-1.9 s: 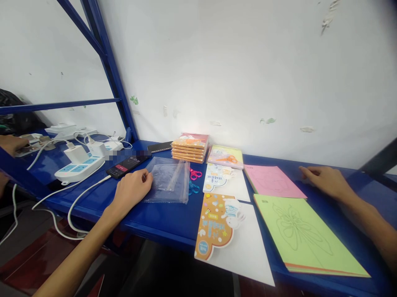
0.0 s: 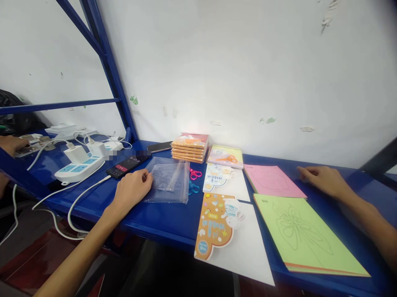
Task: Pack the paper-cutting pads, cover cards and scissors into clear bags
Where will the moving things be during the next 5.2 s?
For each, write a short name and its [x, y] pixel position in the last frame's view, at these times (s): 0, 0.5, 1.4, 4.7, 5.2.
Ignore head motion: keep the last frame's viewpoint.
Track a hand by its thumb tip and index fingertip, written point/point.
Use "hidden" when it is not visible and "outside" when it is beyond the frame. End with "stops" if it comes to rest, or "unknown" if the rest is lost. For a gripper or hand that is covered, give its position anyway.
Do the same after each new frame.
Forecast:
green paper-cutting pad: [301, 231] [301, 231] [301, 231] [237, 264] hidden
left hand: [150, 174]/[147, 184] [150, 174]/[147, 184] [144, 168]/[145, 180] [188, 225]/[205, 219] unknown

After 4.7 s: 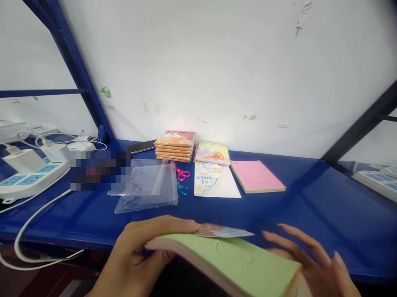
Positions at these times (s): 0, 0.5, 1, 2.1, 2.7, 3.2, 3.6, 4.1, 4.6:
green paper-cutting pad: [230, 262] hidden hidden [154, 164] [152, 158] [135, 153] [141, 153] [167, 171] [173, 171]
orange rabbit cover card: [223, 231] hidden hidden [175, 169] [148, 167] [146, 170] [149, 167] [169, 190] [169, 193]
clear plastic bag: [150, 187] [150, 187] [150, 187] [150, 187] [151, 195] [181, 215] [166, 247] [174, 257] [176, 259]

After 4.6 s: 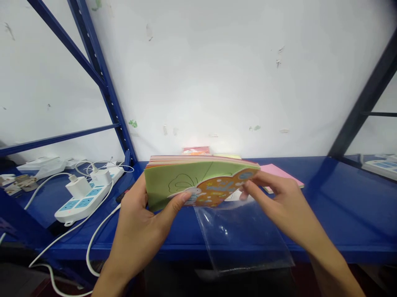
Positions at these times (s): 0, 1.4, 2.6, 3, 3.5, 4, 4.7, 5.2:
green paper-cutting pad: [198, 181] [204, 197] [219, 151] [210, 198] [175, 186] [183, 190] [219, 203] [222, 204]
orange rabbit cover card: [218, 189] [211, 212] [220, 173] [208, 212] [177, 201] [186, 204] [220, 216] [221, 216]
clear plastic bag: [242, 233] [268, 224] [230, 208] [212, 200] [175, 186] [183, 190] [221, 203] [223, 203]
blue scissors: hidden hidden hidden hidden [214, 213] [232, 236] [258, 195] [248, 182]
left hand: [190, 189]/[181, 167] [200, 196]/[190, 182] [203, 183]/[195, 165] [190, 174]/[187, 170] [155, 163]/[150, 163] [167, 167]/[162, 168] [206, 184]/[205, 183] [208, 184]/[208, 187]
right hand: [242, 180]/[240, 193] [248, 176]/[235, 186] [243, 177]/[230, 169] [234, 182]/[215, 173] [218, 219]/[210, 215] [247, 251]/[228, 240] [276, 190]/[257, 180] [269, 178]/[256, 171]

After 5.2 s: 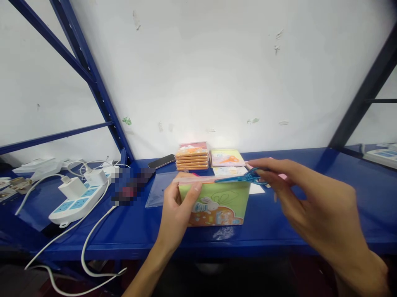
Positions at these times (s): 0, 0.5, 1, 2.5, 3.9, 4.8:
green paper-cutting pad: [215, 201] [216, 202] [216, 202] [218, 203] [220, 203] [223, 203]
orange rabbit cover card: [214, 214] [215, 216] [215, 215] [218, 216] [220, 216] [222, 218]
clear plastic bag: [215, 201] [216, 202] [216, 202] [218, 203] [219, 203] [223, 203]
blue scissors: [243, 177] [242, 179] [236, 184] [224, 198] [222, 201] [226, 211]
left hand: [200, 181]/[200, 184] [202, 187]/[203, 184] [202, 189]/[203, 183] [206, 191]/[208, 182] [209, 191]/[209, 184] [212, 187]/[207, 175]
right hand: [264, 173]/[250, 166] [267, 178]/[244, 168] [264, 183]/[237, 173] [248, 190]/[221, 183] [229, 193]/[219, 186] [243, 186]/[236, 173]

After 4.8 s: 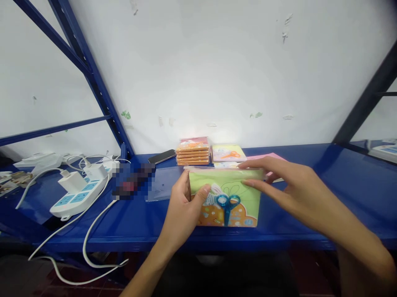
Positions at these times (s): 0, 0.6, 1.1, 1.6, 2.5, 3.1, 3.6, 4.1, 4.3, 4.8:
green paper-cutting pad: [225, 198] [218, 195] [225, 226] [226, 231] stops
orange rabbit cover card: [223, 213] [217, 209] [224, 241] [225, 246] stops
clear plastic bag: [225, 198] [218, 195] [225, 226] [226, 231] stops
blue scissors: [228, 205] [221, 203] [225, 229] stops
left hand: [214, 182]/[208, 170] [202, 176]/[190, 163] [206, 190]/[204, 183] [214, 198]/[215, 182] [214, 200]/[219, 201] [215, 199]/[219, 203] [214, 202]/[229, 204] [211, 205]/[220, 208] [207, 205]/[216, 205] [212, 204]/[217, 207]
right hand: [246, 180]/[239, 167] [247, 175]/[247, 176] [244, 194]/[235, 192] [245, 198]/[241, 200] [249, 198]/[248, 203] [248, 198]/[246, 203] [233, 195]/[239, 206] [237, 196]/[244, 208] [241, 197]/[249, 209] [239, 193]/[247, 207]

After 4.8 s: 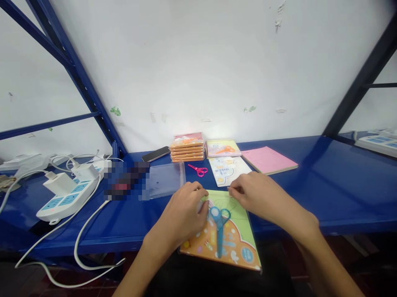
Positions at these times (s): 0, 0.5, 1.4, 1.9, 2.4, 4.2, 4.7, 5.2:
green paper-cutting pad: [220, 227] [220, 228] [220, 227] [231, 225] hidden [228, 144] stops
orange rabbit cover card: [219, 242] [220, 242] [220, 243] [233, 236] hidden [227, 148] stops
clear plastic bag: [220, 227] [220, 228] [220, 227] [231, 225] hidden [228, 144] stops
blue scissors: [220, 226] [220, 227] [219, 227] [227, 223] hidden [228, 143] stops
pink paper-cutting pad: [269, 160] [269, 160] [269, 160] [269, 160] [269, 160] [302, 232] [228, 183] [232, 185]
left hand: [207, 200]/[212, 203] [207, 200]/[210, 204] [217, 207]/[222, 201] [218, 206]/[226, 206] [179, 178]/[189, 177] unknown
right hand: [234, 188]/[241, 201] [230, 187]/[239, 200] [265, 254]/[268, 264] unknown

